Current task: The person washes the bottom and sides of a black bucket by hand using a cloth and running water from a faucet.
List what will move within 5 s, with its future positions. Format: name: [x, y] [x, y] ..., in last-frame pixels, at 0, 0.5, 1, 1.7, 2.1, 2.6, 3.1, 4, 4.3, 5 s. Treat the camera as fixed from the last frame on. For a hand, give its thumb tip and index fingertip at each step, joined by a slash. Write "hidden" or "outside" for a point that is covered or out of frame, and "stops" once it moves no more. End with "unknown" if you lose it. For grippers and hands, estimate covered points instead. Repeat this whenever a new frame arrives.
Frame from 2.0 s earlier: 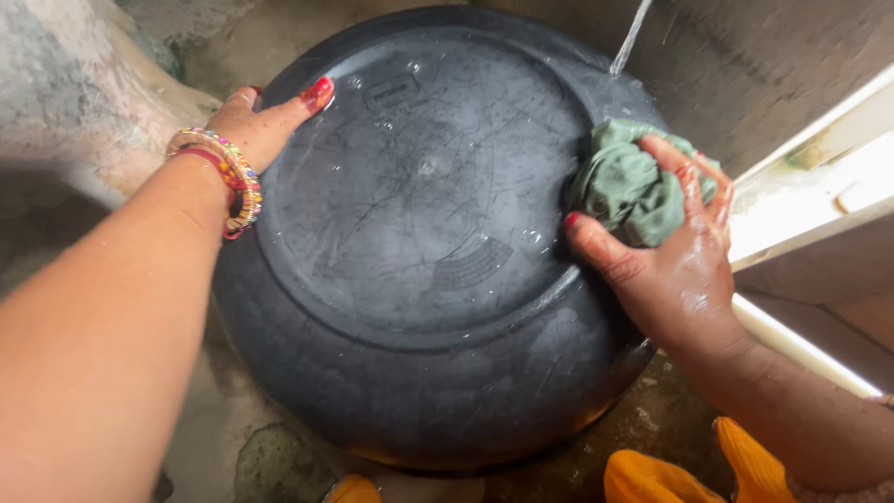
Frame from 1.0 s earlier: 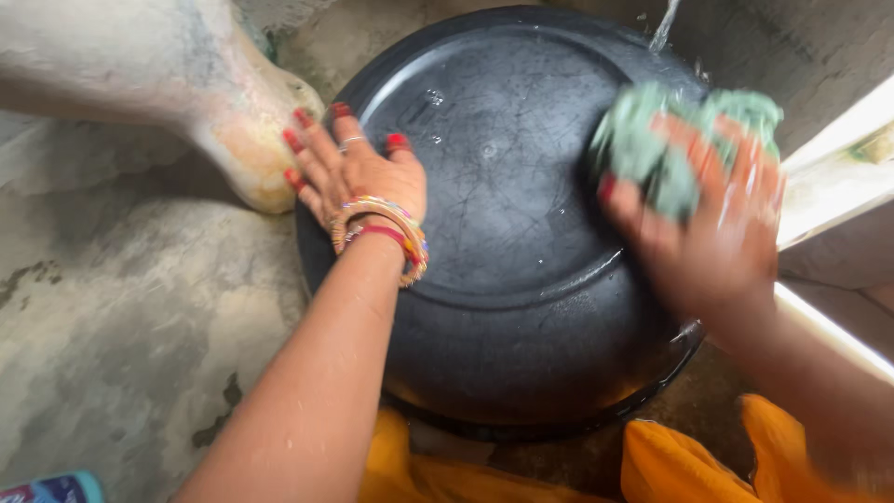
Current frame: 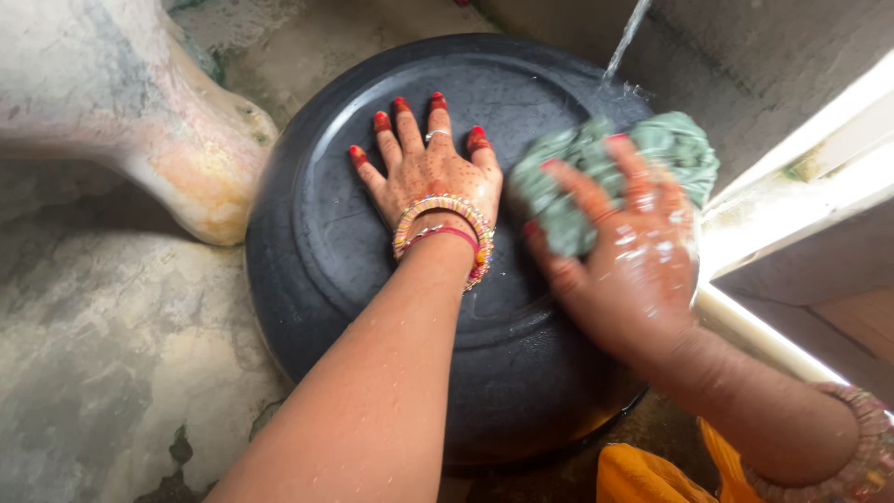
black plastic bucket: [468, 245] [490, 245] [474, 247] [479, 246] [469, 249] [480, 240] [459, 245] [462, 247] [469, 246] [467, 238]
green cloth: [608, 179] [577, 55] [657, 203] [606, 60] [666, 216] [571, 58] [703, 199] [672, 123] [650, 177] [648, 163]
left hand: [474, 139]/[430, 98] [479, 137]/[434, 97] [476, 131]/[432, 93] [474, 137]/[430, 99] [473, 136]/[429, 97] [477, 135]/[436, 99] [469, 134]/[429, 97] [473, 136]/[431, 96] [479, 133]/[436, 91] [427, 253]/[408, 149]
right hand: [541, 229]/[558, 159] [571, 59]/[601, 35] [585, 241]/[631, 169] [607, 51]/[627, 78] [649, 243]/[707, 217] [565, 53]/[583, 42] [713, 201]/[685, 212] [649, 124]/[662, 128] [578, 224]/[675, 147] [600, 204]/[669, 135]

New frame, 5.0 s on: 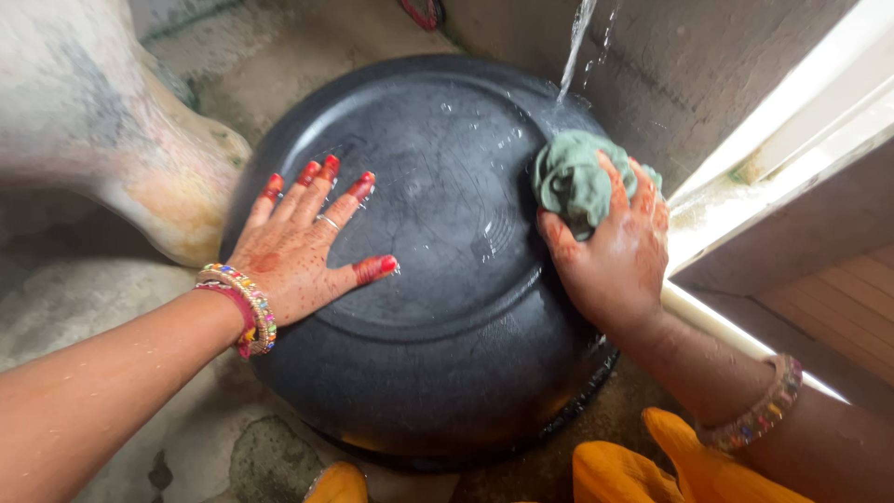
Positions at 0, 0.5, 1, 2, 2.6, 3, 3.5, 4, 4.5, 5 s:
black plastic bucket: [426, 254] [422, 259] [421, 260] [423, 272] [444, 263] [448, 240] [427, 248] [429, 259] [424, 252] [445, 265]
green cloth: [587, 182] [535, 120] [474, 246] [468, 280] [318, 231] [577, 155] [552, 97] [479, 234] [419, 107] [452, 302]
left hand: [388, 269]/[369, 174] [394, 257]/[353, 184] [361, 238]/[349, 192] [300, 239]/[270, 199] [292, 238]/[240, 225] [296, 214]/[256, 219] [363, 220]/[310, 183] [409, 228]/[380, 181] [310, 167]/[308, 151] [306, 222]/[280, 195]
right hand: [546, 219]/[604, 155] [528, 162]/[534, 96] [460, 301]/[435, 247] [503, 325]/[447, 271] [343, 302]/[314, 246] [606, 88]/[582, 92] outside/[551, 24] [482, 305]/[465, 253] [412, 150]/[389, 98] [505, 362]/[457, 332]

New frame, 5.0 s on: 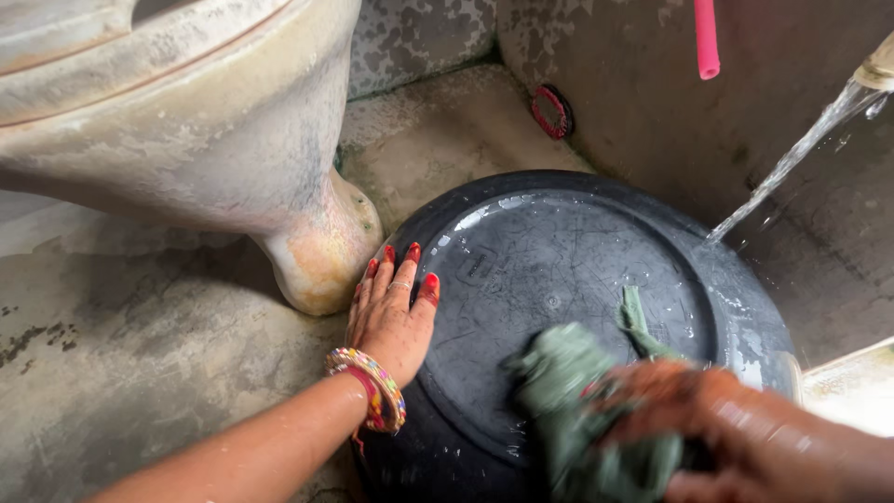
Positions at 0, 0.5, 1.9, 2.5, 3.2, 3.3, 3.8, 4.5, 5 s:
black plastic bucket: [566, 356] [567, 352] [552, 342] [568, 353] [559, 353] [559, 344] [555, 342] [536, 354] [538, 330]
green cloth: [594, 408] [484, 223] [606, 178] [437, 248] [673, 296] [629, 285] [602, 169] [741, 444] [764, 452]
left hand: [437, 283]/[409, 248] [414, 278]/[393, 252] [463, 275]/[415, 226] [429, 278]/[386, 231] [527, 324]/[501, 264] [524, 323]/[497, 267] [516, 318]/[486, 264] [501, 306]/[464, 257] [435, 249]/[359, 239]
right hand: [658, 495]/[597, 444] [466, 264]/[445, 213] [591, 167]/[621, 162] [398, 324]/[375, 284] [676, 339]/[663, 278] [590, 346]/[594, 276] [594, 171]/[623, 173] [746, 403]/[731, 414] [752, 399]/[741, 412]

